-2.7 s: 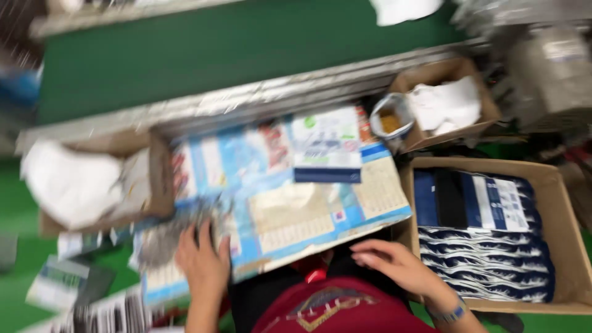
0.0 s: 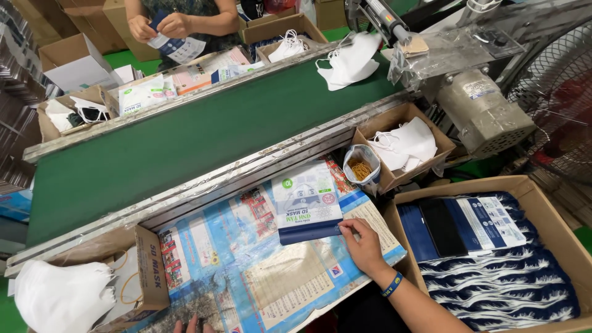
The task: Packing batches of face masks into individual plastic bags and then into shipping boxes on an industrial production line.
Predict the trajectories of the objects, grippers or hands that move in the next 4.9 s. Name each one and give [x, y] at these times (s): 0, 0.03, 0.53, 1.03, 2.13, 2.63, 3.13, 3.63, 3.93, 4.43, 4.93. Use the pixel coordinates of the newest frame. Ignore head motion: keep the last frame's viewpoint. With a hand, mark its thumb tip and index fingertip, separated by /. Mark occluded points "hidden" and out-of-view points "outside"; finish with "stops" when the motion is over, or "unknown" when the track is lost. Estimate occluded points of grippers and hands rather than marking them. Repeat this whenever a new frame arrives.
bunch of white face masks: [349, 65] [349, 65] [349, 65] [245, 118] [232, 185] [272, 312] [277, 315] [284, 312] [301, 313] [312, 315] [324, 296]
white and navy plastic mask bag: [306, 203] [306, 203] [306, 203] [306, 203] [306, 203] [306, 203] [306, 203] [306, 203] [306, 203] [306, 203] [311, 215]
right hand: [343, 229]/[341, 225] [343, 229]/[341, 225] [312, 169]/[310, 148] [258, 127]/[267, 117] [276, 143]/[251, 165] [299, 307]/[281, 284] [291, 321]/[275, 268] [296, 304]/[281, 284] [305, 287]/[296, 273] [318, 253]/[316, 247] [314, 230]/[302, 228]

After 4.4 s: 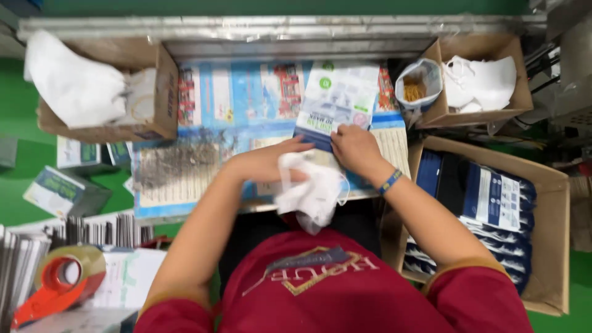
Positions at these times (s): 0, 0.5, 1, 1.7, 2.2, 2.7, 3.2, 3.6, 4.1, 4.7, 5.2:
bunch of white face masks: [311, 190] [327, 181] [285, 162] [278, 165] hidden hidden hidden hidden hidden hidden hidden
bunch of white face masks: outside outside outside outside outside outside outside outside outside outside [321, 167]
white and navy plastic mask bag: [335, 106] [343, 106] [338, 108] [330, 139] [306, 196] [319, 203] [327, 195] [283, 162] [238, 117] stops
left hand: [301, 181]/[307, 145] [323, 179]/[327, 170] [271, 154]/[285, 132] [288, 152]/[289, 147] [311, 211]/[316, 199] [298, 202]/[293, 177] [306, 196]/[299, 194] [249, 125]/[251, 121] [252, 64]/[252, 31] outside [311, 179]/[303, 132]
right hand: [334, 146]/[334, 140] [342, 121]/[331, 113] [335, 119]/[322, 111] [296, 163]/[295, 137] [286, 244]/[267, 219] [317, 191]/[316, 188] [330, 182]/[330, 179] [330, 122]/[326, 113] outside outside [326, 166]/[318, 150]

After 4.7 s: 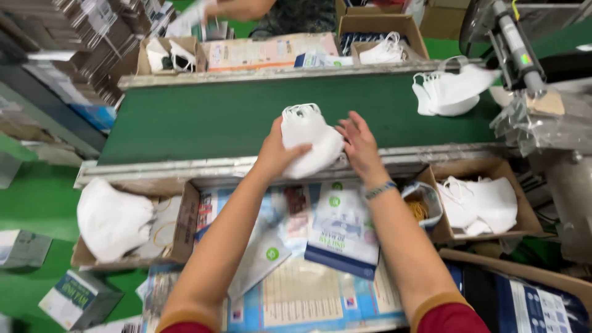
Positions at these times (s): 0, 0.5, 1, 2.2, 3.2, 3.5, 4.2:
bunch of white face masks: [309, 142] outside outside outside outside hidden hidden
white and navy plastic mask bag: [344, 229] [344, 229] [344, 229] [344, 239] [347, 289] outside outside
left hand: [309, 148]/[284, 115] [314, 322]/[305, 271] [320, 328]/[312, 292] [337, 328]/[339, 304] [313, 302]/[332, 299] outside outside
right hand: [349, 124]/[349, 113] [330, 305]/[320, 289] [326, 308]/[321, 282] [340, 263]/[333, 251] outside/[287, 329] outside outside

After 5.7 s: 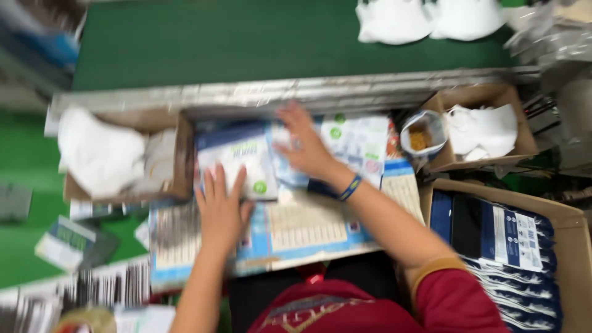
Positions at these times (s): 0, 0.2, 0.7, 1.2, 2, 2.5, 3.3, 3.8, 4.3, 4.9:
bunch of white face masks: [394, 20] [394, 20] [314, 13] [306, 25] [320, 200] [326, 230] [320, 258] [325, 260] [325, 290] [348, 253]
white and navy plastic mask bag: [352, 153] [352, 153] [352, 153] [352, 153] [352, 153] [352, 153] [352, 153] [352, 153] [352, 153] [345, 164]
left hand: [253, 205]/[242, 169] [255, 212]/[247, 182] [294, 40]/[268, 37] [309, 25]/[275, 23] [308, 200]/[301, 161] [323, 237]/[295, 176] [308, 249]/[304, 224] [314, 238]/[310, 221] [317, 271]/[319, 257] [347, 242]/[348, 228]
right hand: [276, 146]/[279, 113] [360, 46]/[385, 23] [320, 42]/[333, 27] [327, 36]/[333, 28] [337, 190]/[330, 188] [330, 232]/[324, 215] [326, 255]/[320, 221] [328, 249]/[319, 235] [354, 208]/[351, 194] [353, 187]/[355, 184]

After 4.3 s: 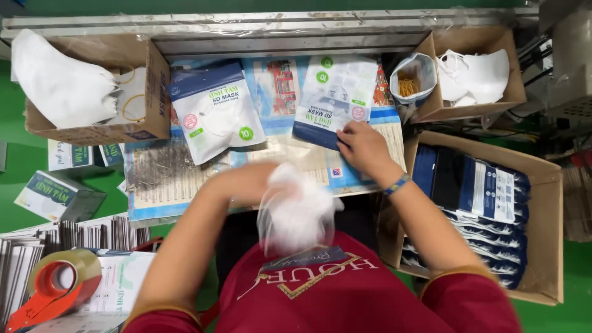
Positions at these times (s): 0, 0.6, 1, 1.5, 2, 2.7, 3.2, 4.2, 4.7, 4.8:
bunch of white face masks: [298, 209] [331, 187] [322, 163] [284, 138] [281, 140] hidden hidden hidden hidden hidden
white and navy plastic mask bag: [335, 102] [333, 102] [338, 98] [330, 112] [326, 136] [319, 218] [324, 205] [247, 122] [203, 109] [202, 98]
left hand: [295, 199]/[299, 189] [331, 180]/[333, 168] [311, 162]/[319, 152] [289, 130]/[289, 124] [295, 153]/[303, 149] [322, 230]/[331, 216] [309, 206]/[317, 197] [193, 92]/[193, 93] [229, 147]/[223, 112] [237, 133]/[226, 95]
right hand: [339, 144]/[336, 130] [339, 122]/[341, 119] [335, 106]/[323, 99] [298, 141]/[299, 112] [296, 157]/[288, 131] [314, 232]/[305, 186] [318, 200]/[315, 187] [254, 67]/[258, 77] [245, 106]/[257, 91] [244, 103]/[251, 91]

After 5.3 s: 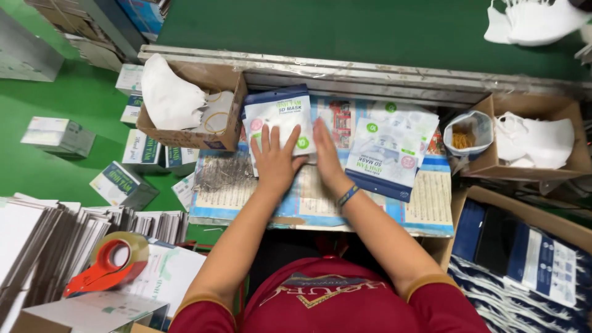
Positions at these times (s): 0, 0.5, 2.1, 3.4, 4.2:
bunch of white face masks: [535, 22] [535, 22] [433, 2] [345, 188] [361, 268]
left hand: [305, 158]/[299, 127] [293, 157]/[291, 129] [308, 170]/[306, 161] [332, 201]/[323, 151] [331, 238]/[342, 229]
right hand: [317, 131]/[317, 120] [332, 144]/[330, 129] [431, 27]/[452, 17] [350, 205]/[346, 179] [373, 200]/[370, 188]

